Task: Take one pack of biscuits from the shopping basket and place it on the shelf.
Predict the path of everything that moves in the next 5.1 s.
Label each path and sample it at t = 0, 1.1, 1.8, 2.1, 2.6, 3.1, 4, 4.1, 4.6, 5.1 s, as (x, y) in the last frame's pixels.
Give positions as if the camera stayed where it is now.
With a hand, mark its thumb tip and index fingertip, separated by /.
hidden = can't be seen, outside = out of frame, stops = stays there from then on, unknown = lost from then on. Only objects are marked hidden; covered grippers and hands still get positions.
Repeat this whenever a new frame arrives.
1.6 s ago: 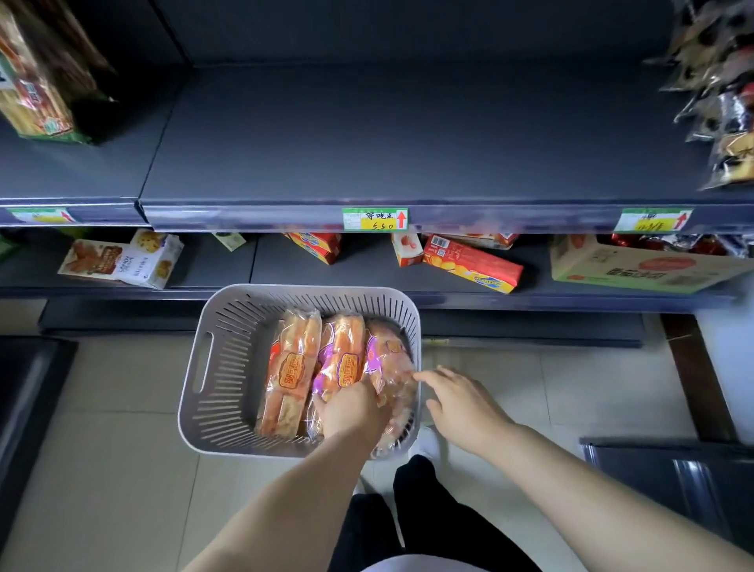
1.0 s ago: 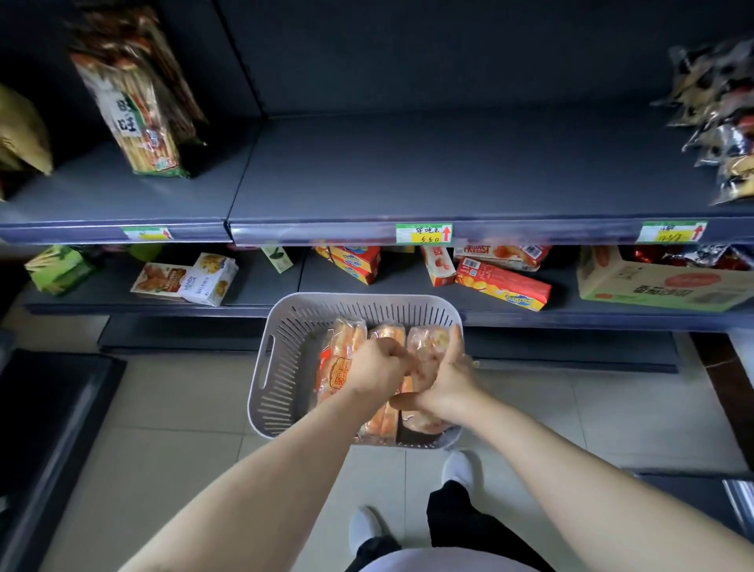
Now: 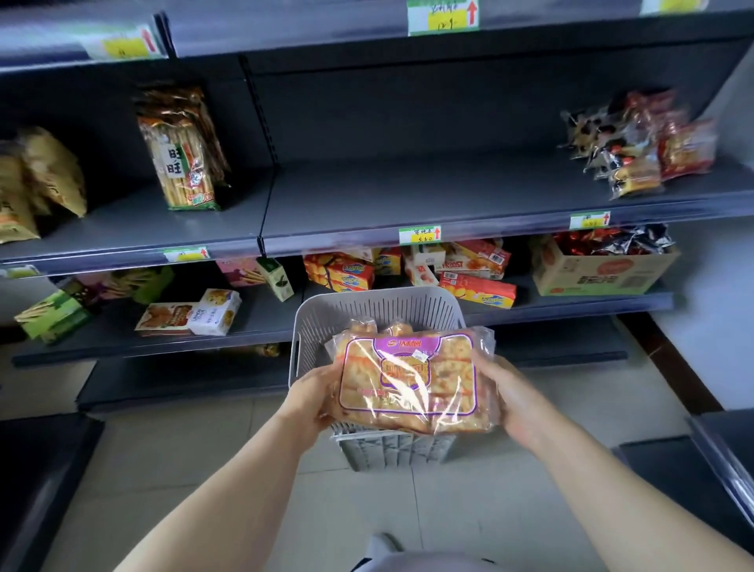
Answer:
purple-label clear biscuit pack: (411, 380) (39, 135) outside outside outside outside stops
red-label clear biscuit pack: (359, 329) (359, 329) (359, 329) (359, 329) (359, 329) (359, 329) (359, 329) (359, 329) (352, 354) (358, 362)
left hand: (347, 364)/(352, 373) outside outside outside outside outside (324, 301)/(326, 297) (331, 311)/(330, 311) (344, 344)/(339, 336) (364, 369)/(347, 372)
right hand: (464, 351)/(463, 358) (128, 77)/(157, 85) outside outside outside outside (388, 333)/(392, 319) (394, 339)/(397, 326) (403, 349)/(406, 343) (412, 354)/(410, 343)

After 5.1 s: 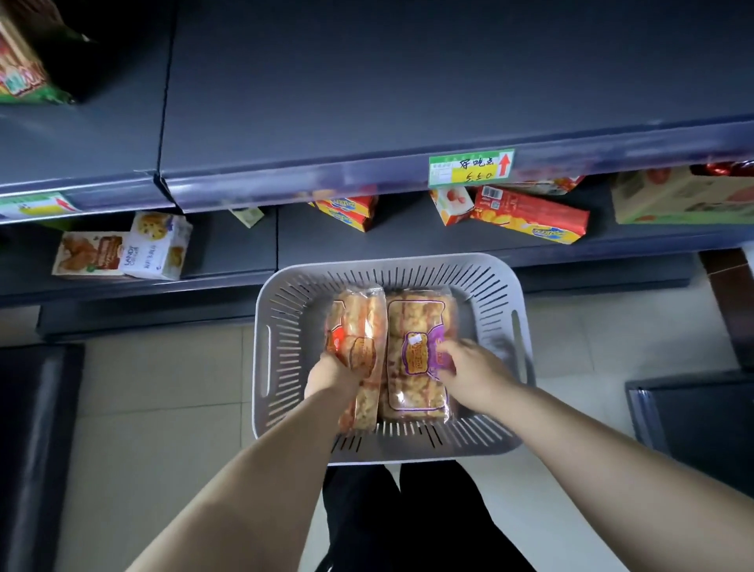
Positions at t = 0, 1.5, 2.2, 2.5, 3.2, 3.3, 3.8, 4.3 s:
red-label clear biscuit pack: (357, 354) (354, 322) (295, 384) outside (19, 568) outside hidden hidden
left hand: (365, 366)/(342, 365) (230, 373)/(231, 360) (169, 567)/(148, 505) outside/(23, 529) unknown
right hand: (436, 365)/(434, 337) (421, 386)/(436, 353) (398, 514)/(453, 420) outside outside outside unknown

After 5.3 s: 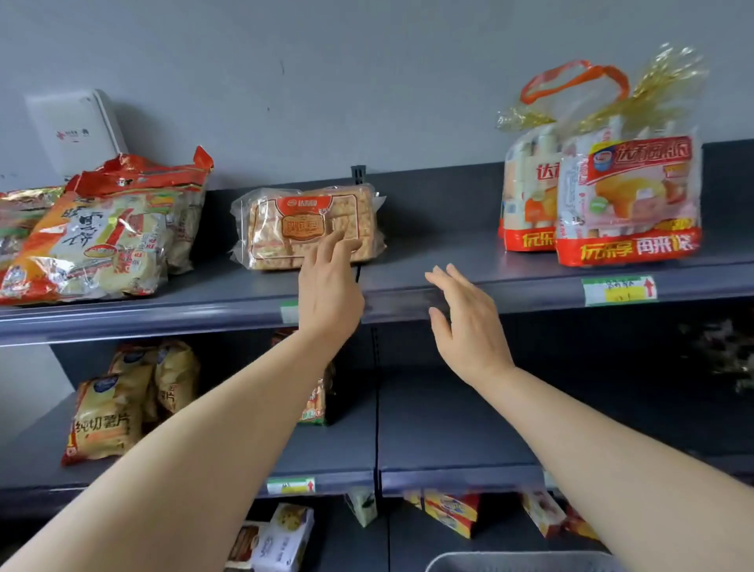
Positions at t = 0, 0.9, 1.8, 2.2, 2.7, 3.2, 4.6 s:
purple-label clear biscuit pack: outside outside outside outside outside outside (337, 227)
left hand: (338, 277)/(353, 237) outside outside outside outside outside (273, 239)/(244, 238)
right hand: (435, 309)/(427, 274) outside outside outside outside outside (413, 220)/(432, 199)

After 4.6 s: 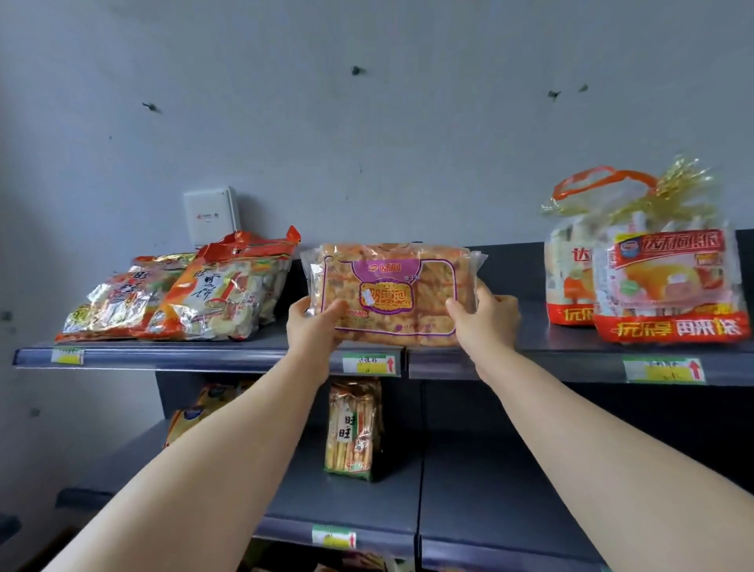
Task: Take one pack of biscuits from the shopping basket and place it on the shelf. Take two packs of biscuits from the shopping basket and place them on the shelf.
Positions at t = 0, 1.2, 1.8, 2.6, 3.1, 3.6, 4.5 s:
purple-label clear biscuit pack: (391, 295) (409, 305) hidden hidden hidden hidden hidden
left hand: (343, 301)/(320, 299) (482, 481)/(494, 453) outside outside outside unknown
right hand: (452, 293)/(469, 276) (581, 512)/(568, 471) outside outside outside unknown

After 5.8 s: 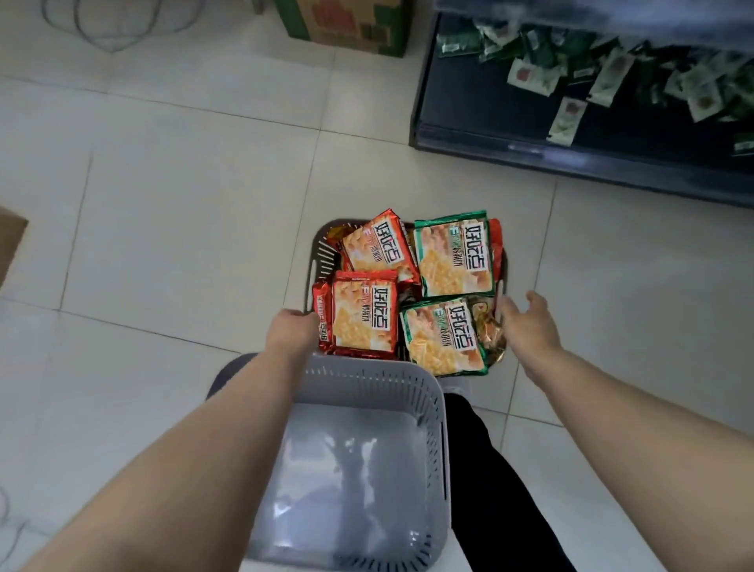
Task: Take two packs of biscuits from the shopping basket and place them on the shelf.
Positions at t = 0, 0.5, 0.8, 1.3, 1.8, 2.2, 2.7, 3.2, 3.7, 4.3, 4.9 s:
taupe plastic basket of snack packs: (406, 297) (411, 290) (486, 274) (660, 383) outside hidden hidden hidden hidden hidden hidden
green-edged biscuit pack: (454, 256) (462, 250) (566, 239) outside hidden hidden hidden hidden hidden hidden hidden
green-edged biscuit pack: (443, 337) (449, 337) (522, 339) (691, 535) outside hidden hidden hidden hidden hidden hidden
left hand: (313, 320)/(317, 328) (332, 265)/(337, 277) (400, 228)/(406, 242) (630, 226)/(621, 277) unknown
right hand: (503, 292)/(530, 291) (496, 289)/(500, 299) (588, 291)/(581, 308) outside unknown

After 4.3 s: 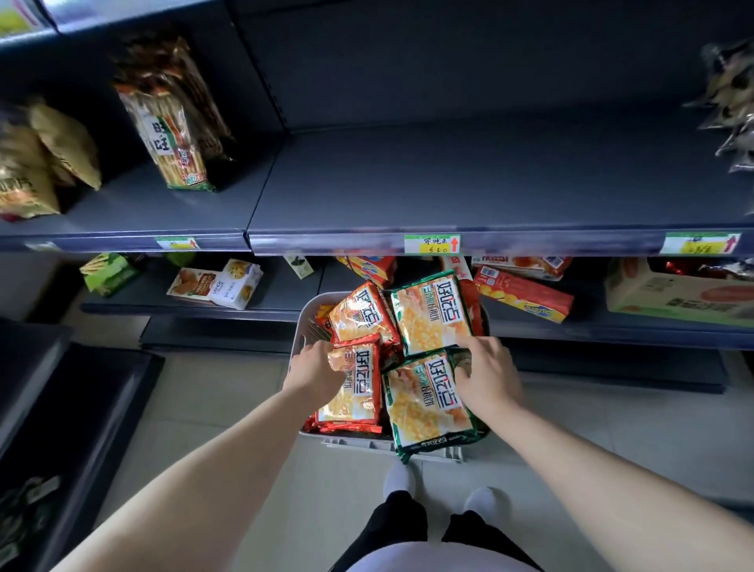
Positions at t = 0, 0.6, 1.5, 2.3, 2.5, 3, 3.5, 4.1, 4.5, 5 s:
green-edged biscuit pack: (430, 314) (430, 314) (434, 307) (434, 291) (444, 302) (429, 332) (351, 303) (329, 217) (365, 127) (410, 94)
green-edged biscuit pack: (430, 402) (429, 404) (430, 397) (435, 327) (428, 337) (483, 345) (432, 322) (435, 237) (413, 175) (427, 140)
left hand: (339, 371)/(330, 342) (400, 342)/(396, 322) (434, 327)/(427, 333) (432, 294)/(415, 296) (434, 287)/(420, 298) (428, 319)/(420, 312) (347, 291)/(339, 288) (328, 204)/(318, 218) (368, 145)/(355, 144) (382, 117)/(395, 120)
right hand: (460, 362)/(459, 336) (443, 407)/(467, 403) (439, 409)/(466, 395) (435, 339)/(472, 358) (436, 335)/(458, 350) (501, 357)/(504, 359) (459, 327)/(465, 325) (454, 233)/(464, 243) (440, 162)/(461, 157) (454, 128)/(463, 127)

